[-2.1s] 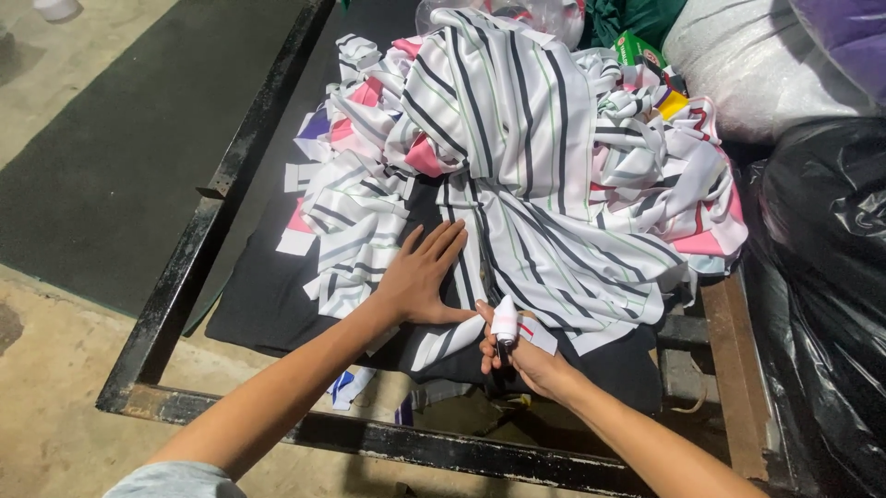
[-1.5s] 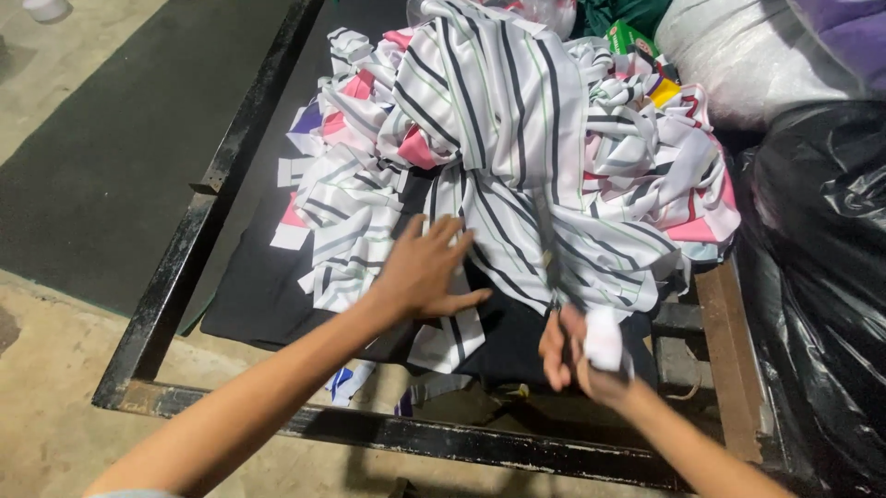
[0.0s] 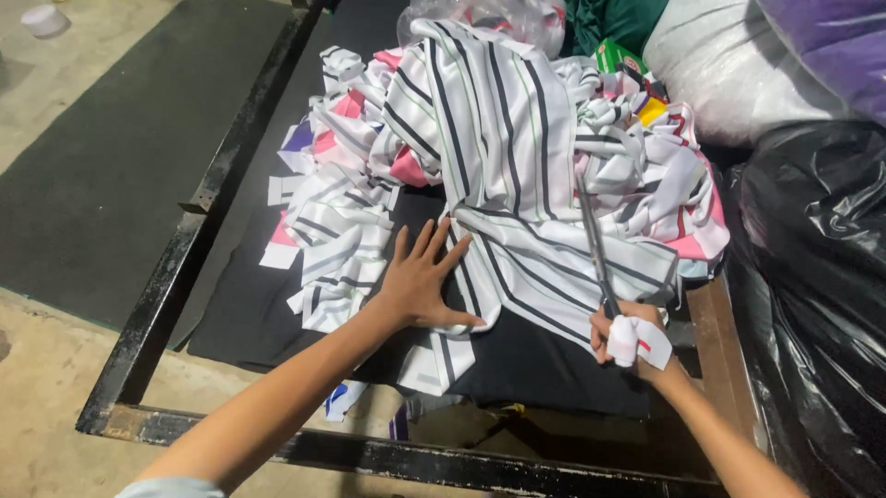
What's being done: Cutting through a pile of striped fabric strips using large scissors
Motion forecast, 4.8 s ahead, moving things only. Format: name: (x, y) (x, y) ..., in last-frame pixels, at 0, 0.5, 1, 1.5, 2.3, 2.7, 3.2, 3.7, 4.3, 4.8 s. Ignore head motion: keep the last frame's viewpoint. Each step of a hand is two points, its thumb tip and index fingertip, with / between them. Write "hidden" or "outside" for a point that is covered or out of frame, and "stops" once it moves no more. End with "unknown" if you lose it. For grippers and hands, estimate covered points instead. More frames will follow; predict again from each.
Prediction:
large black scissors with cloth-wrapped handle: (605, 284) (550, 264) (548, 267) (552, 267) (562, 365) (554, 375) (545, 371) (529, 360) (526, 357) (524, 355)
left hand: (487, 328)/(468, 240) (490, 275)/(461, 221) (498, 258)/(492, 199) (484, 248)/(473, 223) (486, 330)/(474, 245) (486, 333)/(472, 245) (487, 335)/(468, 244) (487, 337)/(461, 242) stops
right hand: (576, 319)/(587, 347) (530, 293)/(540, 324) (526, 305)/(537, 336) (533, 299)/(540, 327) (621, 391)/(615, 435) (571, 419)/(590, 451) (557, 409)/(577, 446) (527, 403)/(557, 456) (533, 400)/(559, 442) (521, 398)/(553, 452)

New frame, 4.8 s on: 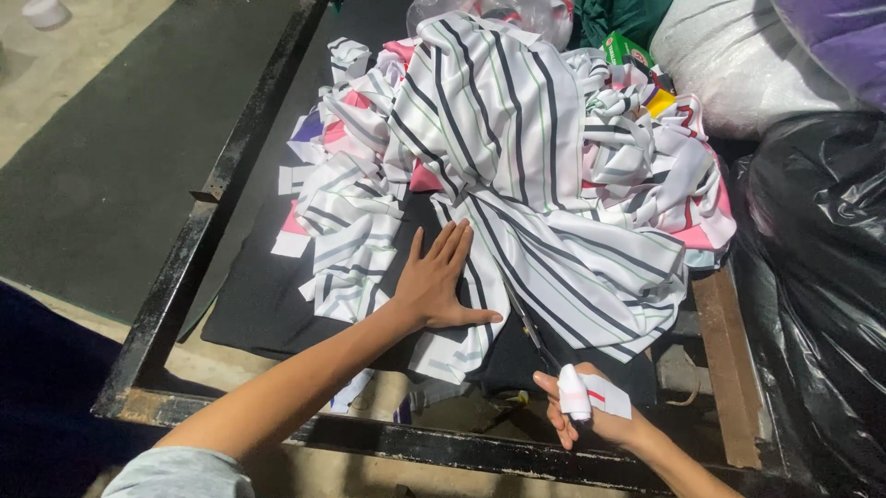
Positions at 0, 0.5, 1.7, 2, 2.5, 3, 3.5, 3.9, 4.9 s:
large black scissors with cloth-wrapped handle: (534, 336) (531, 332) (527, 324) (523, 317) (523, 315) (523, 310) (521, 309) (518, 303) (515, 295)
right hand: (532, 378)/(563, 430) (529, 374)/(567, 414) (521, 357)/(544, 402) (516, 353)/(533, 394) (511, 342)/(538, 386) (518, 335)/(543, 374) (513, 337)/(541, 381) (543, 326)/(536, 352) (507, 320)/(529, 345)

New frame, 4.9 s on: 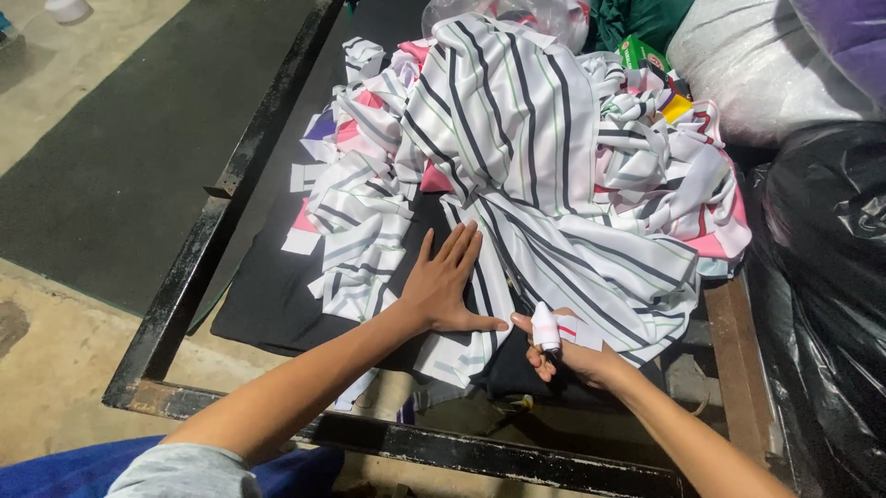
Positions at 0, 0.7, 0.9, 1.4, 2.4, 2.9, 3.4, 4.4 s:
large black scissors with cloth-wrapped handle: (522, 299) (522, 294) (548, 319) (568, 237) (606, 277) (607, 272) (617, 259) (578, 331)
large white fabric with black stripes: (529, 196) (529, 196) (528, 196) (526, 200) (559, 193) (548, 204) (552, 210) (547, 203)
left hand: (511, 330)/(481, 235) (509, 329)/(482, 236) (501, 327)/(480, 230) (521, 347)/(484, 302) (576, 225)/(529, 186) (506, 319)/(510, 266) (499, 300)/(502, 270) (496, 310)/(491, 241)
right hand: (513, 324)/(534, 350) (516, 316)/(529, 349) (591, 368)/(582, 388) (562, 254)/(562, 288) (576, 311)/(576, 340) (580, 310)/(583, 339) (592, 297)/(591, 318) (646, 412)/(603, 404)

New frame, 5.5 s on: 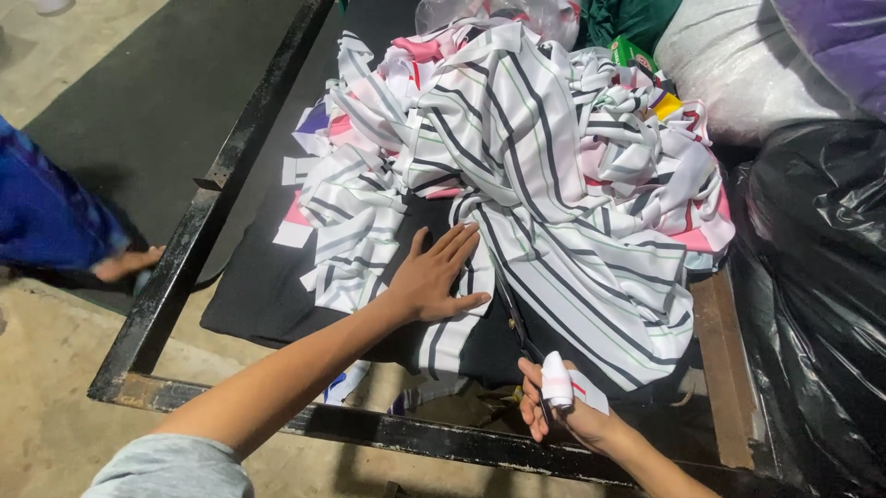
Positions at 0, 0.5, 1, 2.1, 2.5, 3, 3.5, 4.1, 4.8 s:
large black scissors with cloth-wrapped handle: (518, 329) (517, 329) (518, 328) (513, 319) (512, 317) (513, 314) (510, 314) (509, 311) (506, 302)
right hand: (522, 366)/(538, 402) (518, 365)/(536, 405) (518, 363)/(541, 406) (508, 356)/(531, 406) (509, 354)/(535, 404) (504, 345)/(523, 390) (502, 343)/(532, 389) (498, 341)/(515, 386) (495, 329)/(515, 363)

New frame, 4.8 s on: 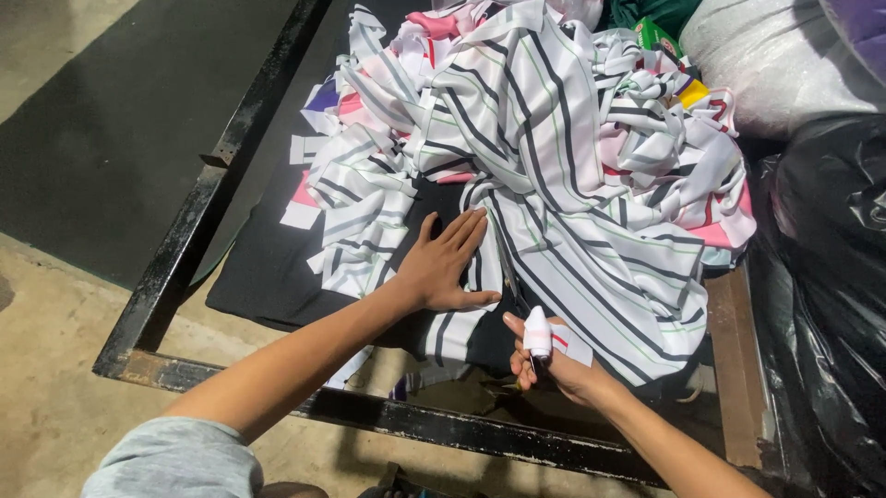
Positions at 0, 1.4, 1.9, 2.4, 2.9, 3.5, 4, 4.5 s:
large black scissors with cloth-wrapped handle: (516, 293) (602, 288) (617, 250) (623, 294) (634, 290) stops
large white fabric with black stripes: (554, 184) (551, 184) (551, 181) (564, 185) (573, 210) (594, 193) (592, 195) hidden
left hand: (501, 298)/(486, 222) (491, 280)/(479, 263) (520, 220)/(493, 185) (542, 160)/(535, 146) (615, 152)/(571, 102) (687, 99)/(703, 58) (586, 157)/(575, 104) unknown
right hand: (505, 321)/(525, 356) (625, 335)/(614, 370) (600, 291)/(607, 319) (606, 341)/(612, 365) (614, 337)/(618, 371) (619, 334)/(604, 362) (608, 332)/(612, 350) (607, 332)/(611, 345)

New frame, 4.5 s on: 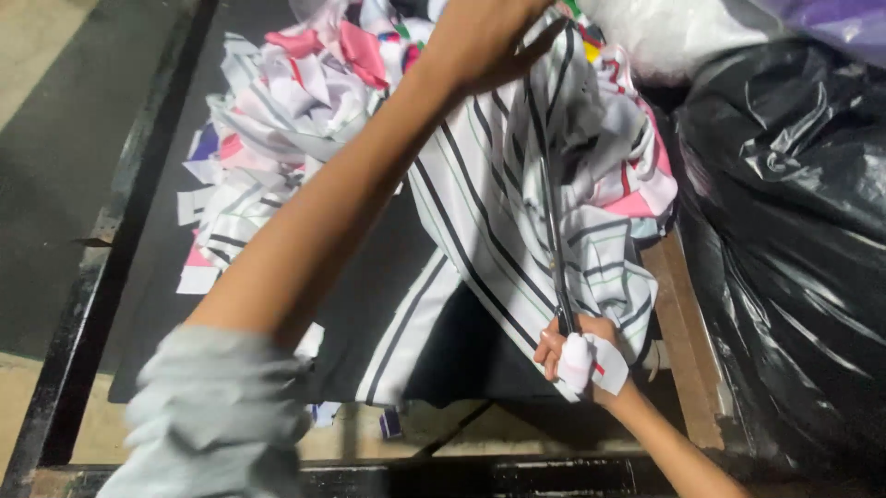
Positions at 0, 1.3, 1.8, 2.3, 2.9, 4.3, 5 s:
large black scissors with cloth-wrapped handle: (561, 277) (493, 229) (500, 226) (479, 231) (508, 310) (477, 329) (472, 331)
large white fabric with black stripes: hidden (509, 170) (486, 171) (477, 181) (472, 184) (461, 183) (461, 184)
right hand: (541, 331)/(549, 344) (466, 279)/(481, 301) (480, 277)/(488, 293) (454, 281)/(465, 300) (539, 338)/(537, 373) (489, 379)/(529, 419) (480, 380)/(521, 429)

